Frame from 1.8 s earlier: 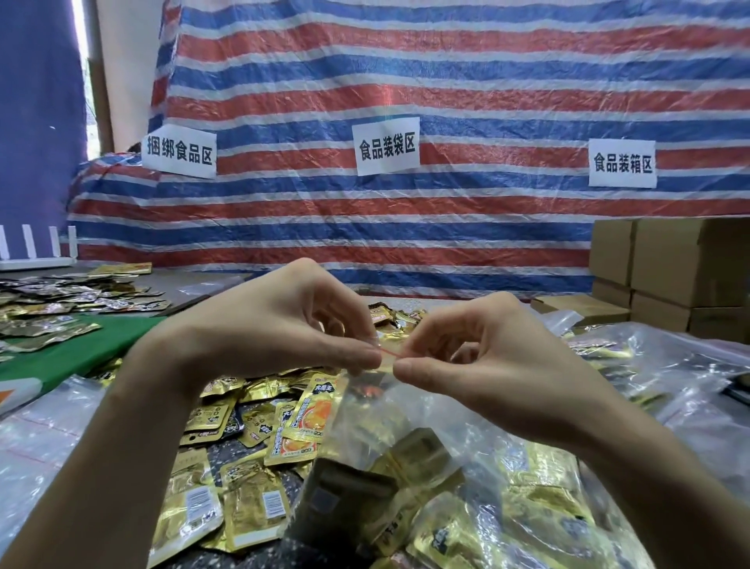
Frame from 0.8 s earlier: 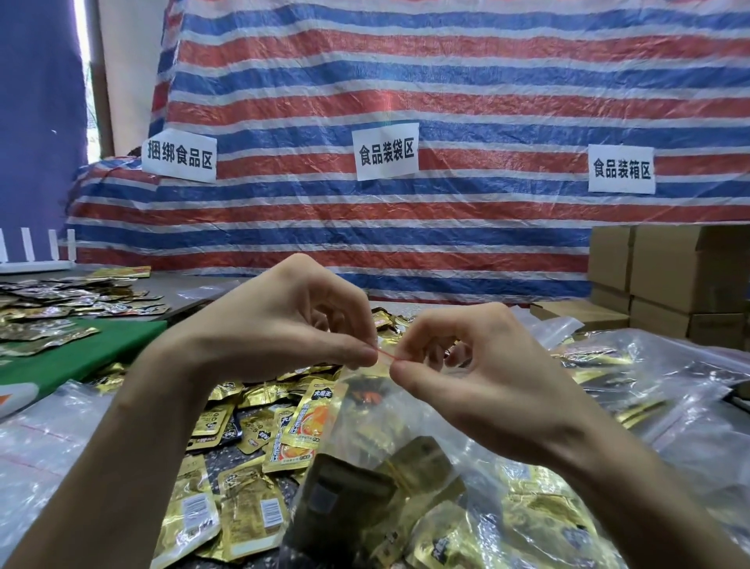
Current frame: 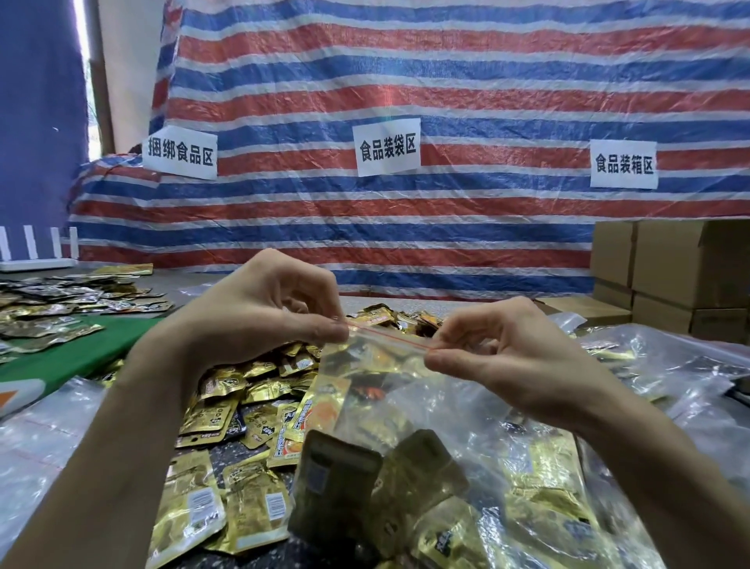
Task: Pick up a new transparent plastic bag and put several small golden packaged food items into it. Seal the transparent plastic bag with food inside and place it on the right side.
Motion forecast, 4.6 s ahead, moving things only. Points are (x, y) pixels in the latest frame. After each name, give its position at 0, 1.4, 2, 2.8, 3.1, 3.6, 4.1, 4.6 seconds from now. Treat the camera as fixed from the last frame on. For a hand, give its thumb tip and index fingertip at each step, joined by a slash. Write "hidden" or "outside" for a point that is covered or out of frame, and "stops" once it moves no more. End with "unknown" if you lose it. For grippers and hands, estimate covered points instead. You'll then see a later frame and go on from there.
clear zip bag with golden packets: (384, 443) (466, 452) (441, 492) stops
clear zip bag with red seal: hidden hidden hidden outside outside outside (343, 446) (356, 485)
left hand: (352, 336)/(346, 335) (482, 391)/(492, 397) (352, 349)/(355, 344) outside outside (102, 447)/(115, 420) (386, 407)/(388, 392) (381, 431)/(361, 383)
right hand: (419, 363)/(427, 369) (523, 381)/(544, 396) (384, 413)/(381, 406) (368, 450)/(357, 438) (363, 456)/(356, 445) (366, 411)/(368, 409) (397, 345)/(412, 384) (410, 418)/(377, 380)

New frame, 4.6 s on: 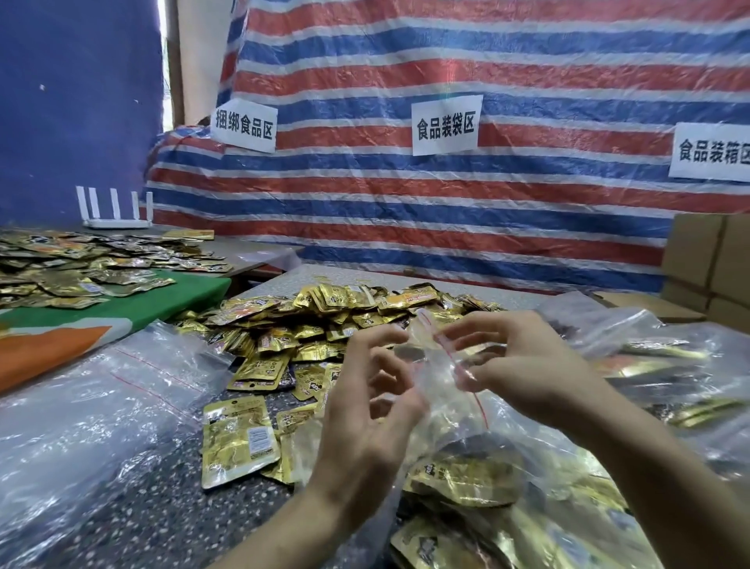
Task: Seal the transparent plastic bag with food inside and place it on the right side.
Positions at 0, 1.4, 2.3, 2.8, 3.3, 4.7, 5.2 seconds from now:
clear zip bag with red seal: (404, 434) (409, 380) (380, 403) (357, 410) (399, 383) (400, 374) (394, 393)
banded bundle of golden packets: (337, 298) (337, 298) (373, 247) (370, 278) (393, 344) (380, 407) (376, 427)
left hand: (434, 388)/(419, 343) (313, 319)/(318, 283) (325, 199)/(341, 210) (332, 188)/(348, 202) (405, 248)/(405, 264) (267, 315)/(262, 315) (296, 316)/(300, 313)
right hand: (457, 385)/(429, 346) (450, 365)/(448, 380) (428, 379)/(427, 395) (427, 379)/(414, 392) (426, 341)/(414, 337) (424, 359)/(413, 363) (424, 370)/(412, 373)

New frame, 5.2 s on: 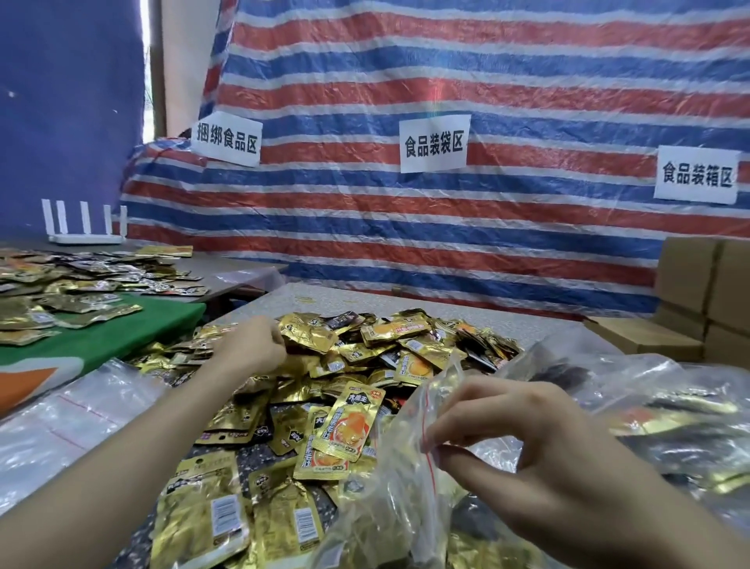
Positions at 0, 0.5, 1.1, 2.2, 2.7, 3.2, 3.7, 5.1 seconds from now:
clear zip bag with red seal: (393, 487) (413, 464) (392, 482) (394, 479) (381, 479) (240, 480) (342, 497) (377, 485)
banded bundle of golden packets: (369, 534) (372, 535) (376, 537) (379, 519) (381, 541) (225, 513) outside outside
bundle of gold and orange packets: (306, 333) (321, 329) (375, 238) (410, 467) (396, 562) (222, 528) outside outside
left hand: (275, 352)/(281, 348) (311, 335)/(311, 323) (382, 244)/(362, 228) (405, 390)/(393, 361) (372, 425)/(365, 420) (326, 367)/(322, 383) (357, 365)/(337, 382) (313, 385)/(341, 360)
right hand: (429, 453)/(414, 458) (434, 441)/(418, 441) (435, 428)/(423, 437) (443, 404)/(432, 410) (448, 375)/(472, 387) (396, 566)/(358, 430) (376, 522)/(346, 372) (494, 438)/(477, 424)

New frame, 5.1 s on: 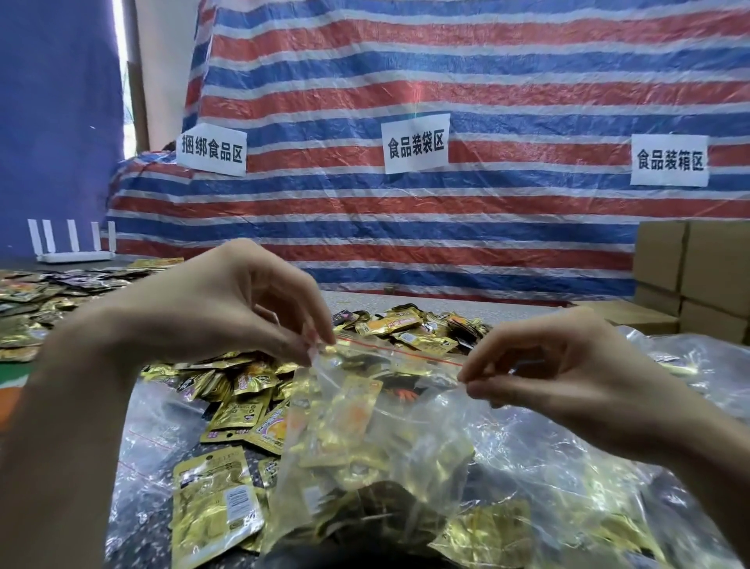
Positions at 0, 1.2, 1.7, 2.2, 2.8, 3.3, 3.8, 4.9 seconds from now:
clear zip bag with red seal: (375, 446) (362, 497) outside outside outside outside outside outside
banded bundle of golden packets: (363, 526) outside outside outside outside outside outside outside
bundle of gold and orange packets: (381, 510) outside outside outside outside outside outside outside
left hand: (314, 364)/(337, 343) (272, 415)/(286, 398) outside (330, 555)/(306, 502) (257, 462)/(281, 462) (280, 491)/(298, 463) (318, 474)/(314, 432) (302, 540)/outside
right hand: (473, 399)/(459, 389) (471, 437)/(466, 440) outside/(451, 500) outside/(307, 560) (268, 515)/(284, 494) (256, 450)/(289, 491) (298, 458)/(305, 463) outside

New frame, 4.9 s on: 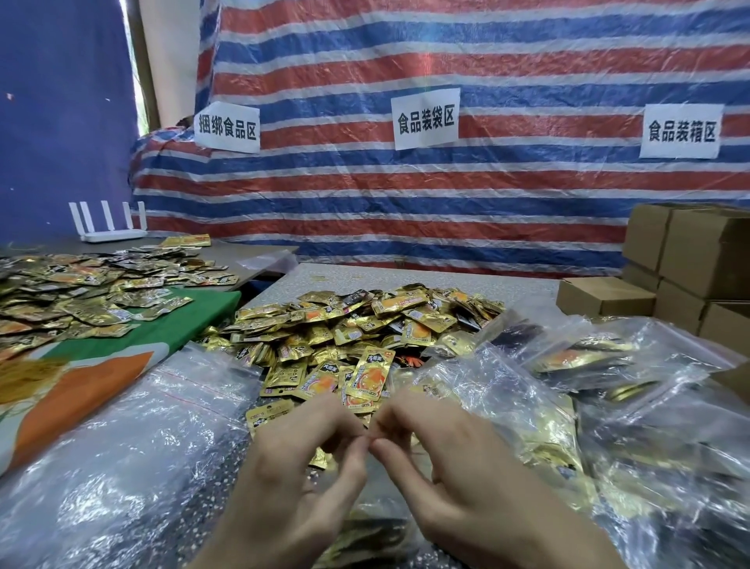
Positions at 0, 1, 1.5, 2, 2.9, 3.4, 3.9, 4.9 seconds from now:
clear zip bag with red seal: (369, 510) (369, 506) (396, 500) (435, 489) (467, 485) (470, 504) (498, 485) (543, 302)
banded bundle of golden packets: (363, 542) (351, 554) (349, 549) (382, 534) (409, 520) (407, 530) (402, 526) (482, 324)
bundle of gold and orange packets: (375, 534) (375, 540) (376, 536) (406, 521) (422, 515) (424, 528) (419, 524) (499, 315)
left hand: (367, 436)/(361, 455) (309, 401)/(296, 398) unknown
right hand: (364, 450)/(373, 453) (447, 426)/(453, 440) (475, 438)/(473, 449) (492, 425)/(493, 438) (395, 436)/(397, 434) (412, 446)/(426, 451) (527, 502)/(541, 510) (542, 313)/(537, 311)

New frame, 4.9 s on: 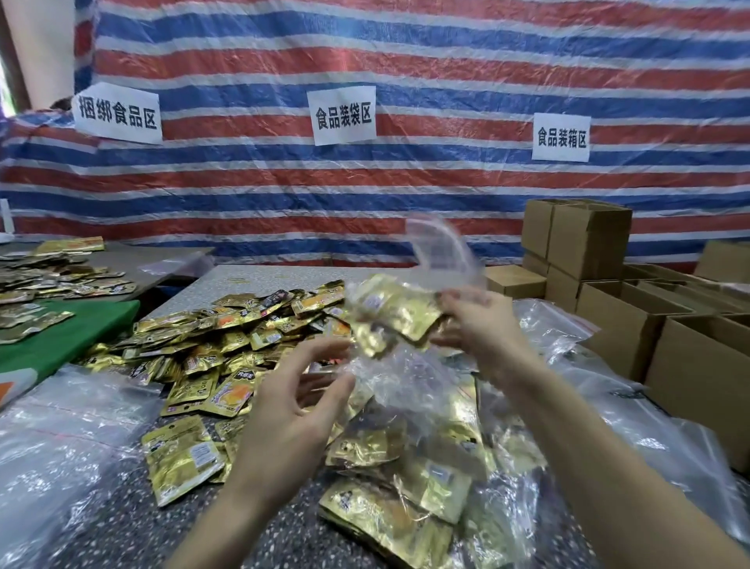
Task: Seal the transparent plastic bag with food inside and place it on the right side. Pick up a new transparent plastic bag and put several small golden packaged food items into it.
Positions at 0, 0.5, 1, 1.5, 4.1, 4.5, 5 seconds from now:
clear zip bag with red seal: (412, 293) (447, 341) (431, 360) stops
banded bundle of golden packets: (387, 317) (430, 353) (433, 384) stops
bundle of gold and orange packets: (401, 307) (436, 344) (443, 373) stops
clear zip bag with red seal: hidden (87, 449) (87, 449) outside (315, 439) (318, 432) (325, 417)
bundle of gold and orange packets: (319, 299) (319, 299) (319, 299) (319, 299) (319, 299) (327, 299) (310, 321)
left hand: (356, 378)/(357, 348) (350, 408)/(358, 391) (314, 421)/(323, 414) (86, 505)/(68, 526) (298, 321)/(294, 315) (319, 322)/(315, 296) (307, 321)/(301, 317)
right hand: (439, 302)/(436, 301) (469, 340)/(497, 322) (388, 369)/(391, 336) (316, 454)/(309, 453) (305, 487)/(308, 495) unknown

